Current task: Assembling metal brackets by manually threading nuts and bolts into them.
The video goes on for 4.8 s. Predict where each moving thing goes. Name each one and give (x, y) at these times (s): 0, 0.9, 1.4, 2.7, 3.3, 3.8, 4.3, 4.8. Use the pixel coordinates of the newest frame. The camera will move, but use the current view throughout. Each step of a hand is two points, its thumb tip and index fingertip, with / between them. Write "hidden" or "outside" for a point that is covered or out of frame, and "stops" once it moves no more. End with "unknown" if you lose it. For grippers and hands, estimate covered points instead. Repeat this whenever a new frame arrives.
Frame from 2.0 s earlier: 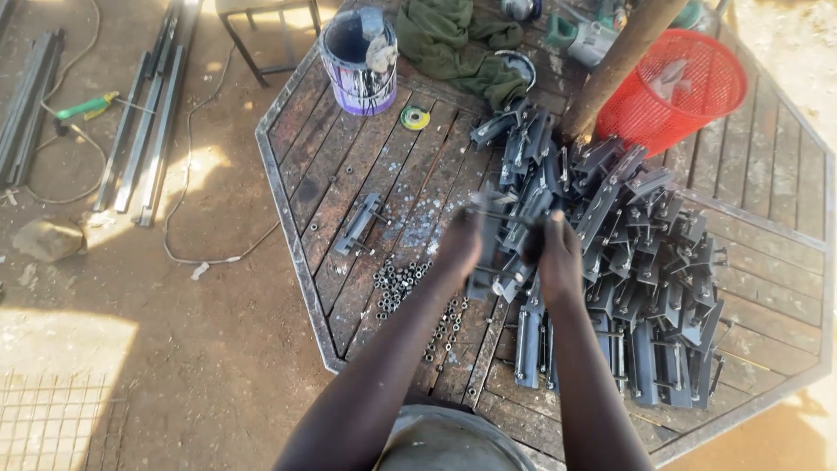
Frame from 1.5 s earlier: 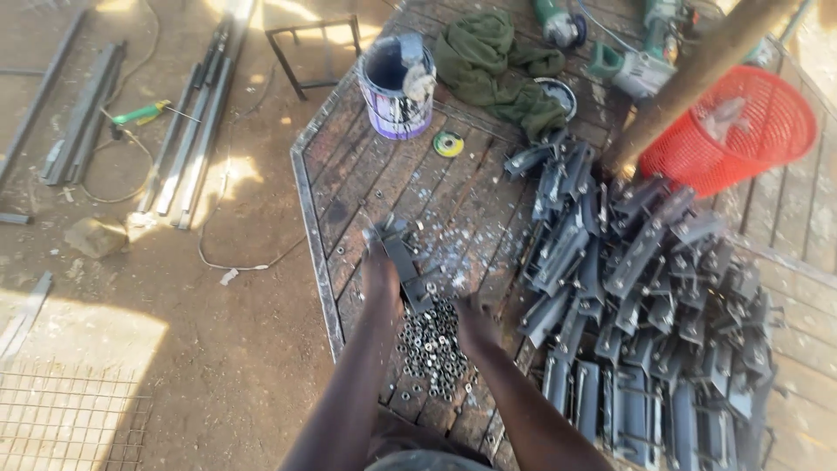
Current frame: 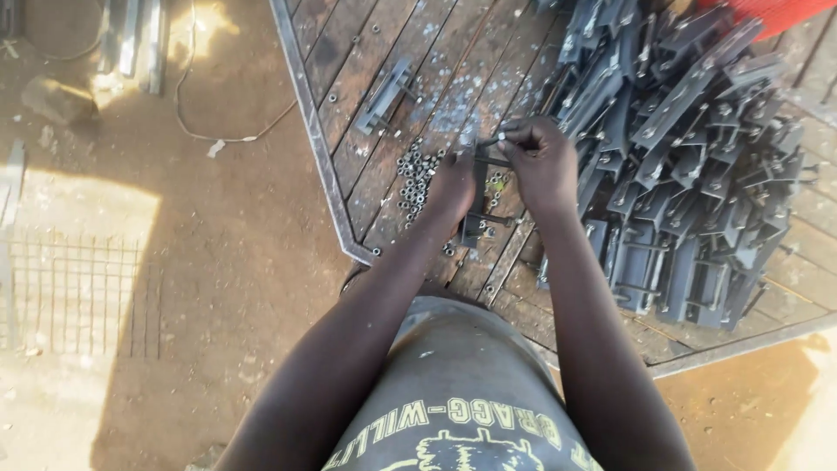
grey metal bracket with bolts: (473, 190) (477, 189) (471, 185) (460, 178) (451, 176) (426, 192) (404, 198) (330, 125)
grey metal bracket with bolts: (383, 96) (383, 96) (383, 96) (383, 96) (383, 96) (383, 96) (383, 96) (401, 87)
left hand: (474, 154)/(477, 163) (480, 151)/(478, 166) (470, 152)/(471, 160) (455, 150)/(458, 162) (447, 149)/(452, 167) (418, 152)/(426, 174) (392, 160)/(401, 175) (308, 84)/(313, 98)
right hand: (500, 148)/(509, 144) (515, 141)/(524, 155) (512, 139)/(512, 132) (484, 143)/(490, 134) (469, 144)/(490, 131) (468, 207)/(470, 189) (439, 210)/(449, 188) (376, 92)/(394, 99)

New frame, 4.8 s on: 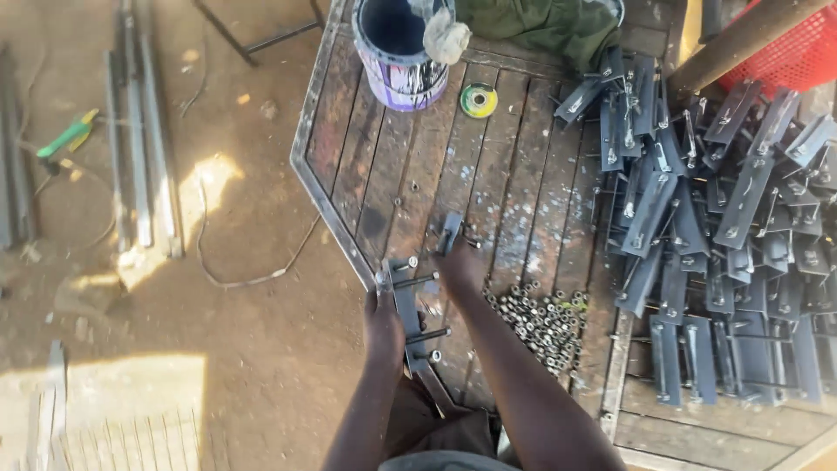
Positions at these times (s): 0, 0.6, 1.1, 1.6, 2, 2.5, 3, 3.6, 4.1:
grey metal bracket with bolts: (407, 314) (319, 188) (334, 193) (340, 216) (342, 192) (378, 237) (504, 354) (477, 384) (464, 349)
grey metal bracket with bolts: (450, 235) (515, 107) stops
handful of small steel nuts: hidden hidden (404, 184) (409, 182) hidden hidden hidden outside (381, 389)
left hand: (380, 287)/(379, 286) (327, 200)/(332, 209) (337, 200)/(343, 210) (331, 216)/(341, 225) (343, 195)/(352, 203) (373, 213)/(376, 220) (506, 303)/(496, 311) (526, 324)/(507, 319) (536, 310)/(518, 329)
right hand: (431, 254)/(448, 251) (429, 167)/(439, 166) (407, 195)/(411, 189) (404, 189)/(407, 186) (389, 264)/(396, 259) (393, 294)/(405, 278) (473, 440)/(472, 428) outside (382, 403)/(396, 400)

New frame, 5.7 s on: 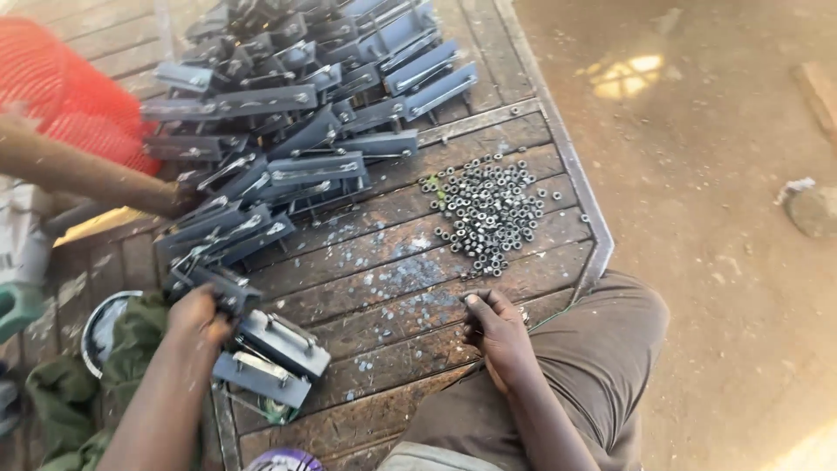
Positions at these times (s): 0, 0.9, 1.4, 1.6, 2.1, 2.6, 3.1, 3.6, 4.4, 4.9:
grey metal bracket with bolts: (222, 290) (331, 270) (493, 279) (484, 283) (458, 267) (463, 246) (473, 245) stops
handful of small steel nuts: (471, 301) (472, 297) (486, 295) (492, 294) (507, 292) (504, 291) (507, 291) hidden hidden hidden
left hand: (220, 285)/(219, 282) (314, 289)/(332, 255) (470, 281)/(490, 269) (498, 278)/(493, 266) (461, 243)/(465, 263) (470, 226)/(467, 243) (491, 234)/(486, 237) stops
right hand: (470, 296)/(466, 300) (471, 294)/(466, 290) (513, 290)/(512, 289) (501, 288)/(499, 288) (509, 294)/(511, 287) (496, 292)/(503, 279) (504, 288)/(507, 285) (536, 278)/(514, 288) (530, 279)/(523, 290) (515, 286)/(520, 286)

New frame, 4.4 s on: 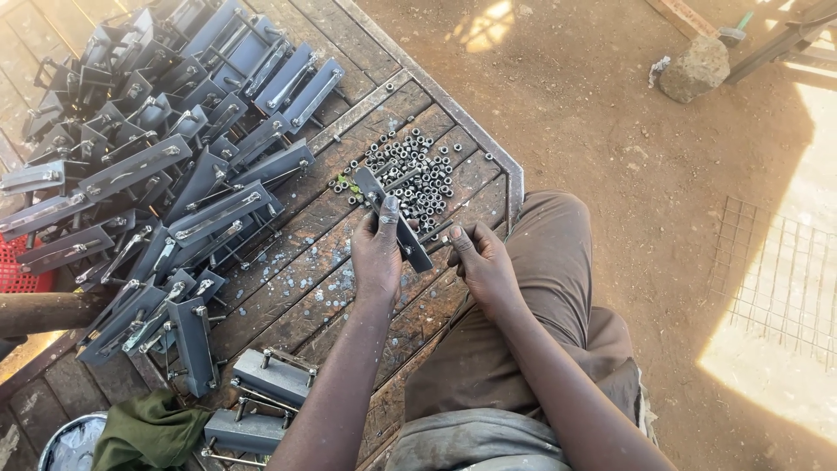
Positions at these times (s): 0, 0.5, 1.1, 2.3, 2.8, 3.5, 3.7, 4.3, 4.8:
grey metal bracket with bolts: (394, 220) (392, 220) (397, 225) (399, 237) (402, 235) (403, 238) (400, 238) (399, 241) (404, 246)
handful of small steel nuts: hidden hidden hidden (465, 234) (457, 239) (454, 245) (453, 247) (450, 252) (451, 254)
left hand: (392, 197)/(399, 210) (392, 200)/(397, 211) (394, 206)/(401, 217) (381, 212)/(407, 225) (384, 219)/(402, 231) (390, 220)/(408, 237) (388, 221)/(404, 234) (391, 223)/(410, 239) (393, 226)/(409, 243)
right hand: (450, 229)/(449, 241) (439, 241)/(446, 240) (441, 237)/(451, 246) (466, 243)/(462, 232) (456, 245)/(461, 241) (456, 230)/(453, 257) (458, 232)/(448, 244) (444, 250)/(447, 248) (446, 242)/(444, 263)

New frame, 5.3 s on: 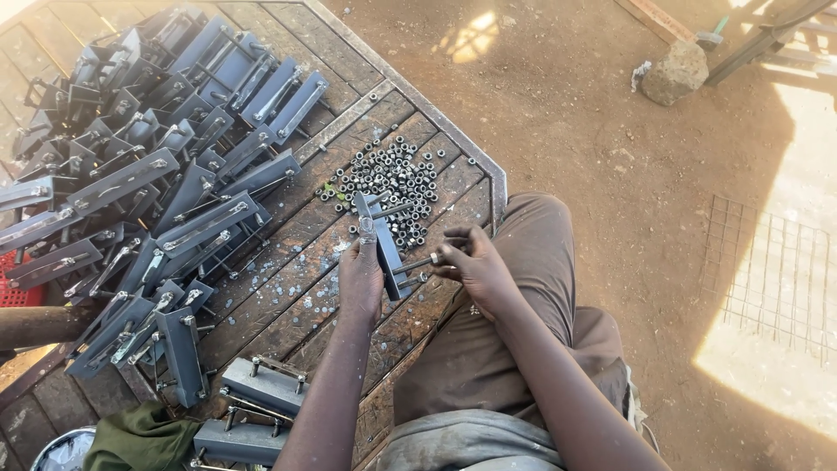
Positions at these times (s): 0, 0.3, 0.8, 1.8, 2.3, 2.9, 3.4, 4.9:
grey metal bracket with bolts: (382, 246) (383, 252) (420, 210) (509, 98) (529, 58) (531, 97) (420, 186) (366, 202)
handful of small steel nuts: (434, 258) (459, 229) (506, 174) (524, 22) outside hidden hidden hidden
left hand: (376, 226)/(397, 244) (374, 230)/(397, 250) (410, 188)/(438, 204) (483, 88)/(499, 94) (501, 49)/(501, 71) (507, 98)/(514, 107) (393, 184)/(399, 193) (333, 210)/(342, 216)
right hand: (444, 249)/(444, 235) (453, 241)/(445, 232) (505, 161)/(494, 155) (531, 27)/(536, 27) outside/(518, 2) (498, 4)/(524, 36) (410, 91)/(387, 96) (316, 111)/(343, 137)

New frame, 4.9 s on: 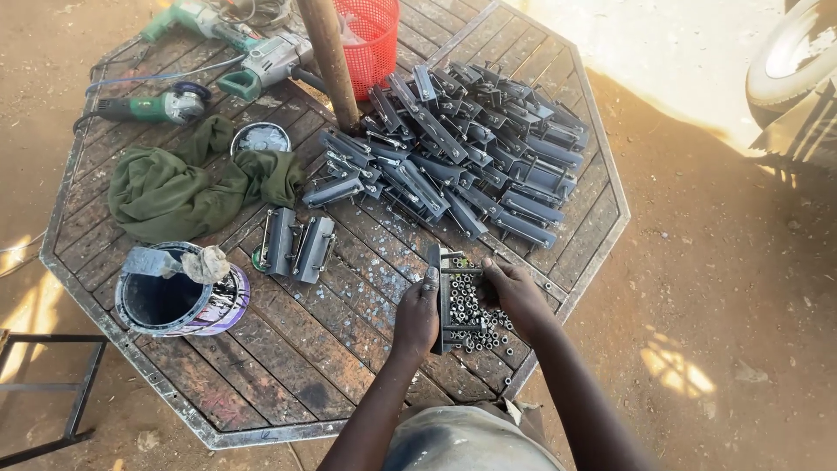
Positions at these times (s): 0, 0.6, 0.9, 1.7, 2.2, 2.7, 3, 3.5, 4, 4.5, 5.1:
grey metal bracket with bolts: (438, 298) (436, 294) (441, 293) (439, 294) (435, 294) (421, 274) (415, 261) (414, 267) (413, 273) (429, 280) (441, 274)
left hand: (425, 278)/(428, 281) (424, 271)/(434, 281) (426, 273)/(439, 285) (426, 270)/(439, 280) (421, 275)/(424, 281) (407, 254)/(422, 279) (399, 243)/(415, 268) (398, 249)/(414, 273) (398, 254)/(413, 280) (423, 259)/(433, 280) (438, 259)/(437, 274)
right hand: (484, 260)/(473, 279) (479, 267)/(479, 262) (481, 267)/(486, 263) (475, 262)/(474, 263) (482, 262)/(479, 275) (500, 306)/(485, 299) (494, 311)/(482, 305) (475, 318)/(476, 315) (480, 270)/(475, 269) (449, 246)/(456, 246) (463, 240)/(461, 242)

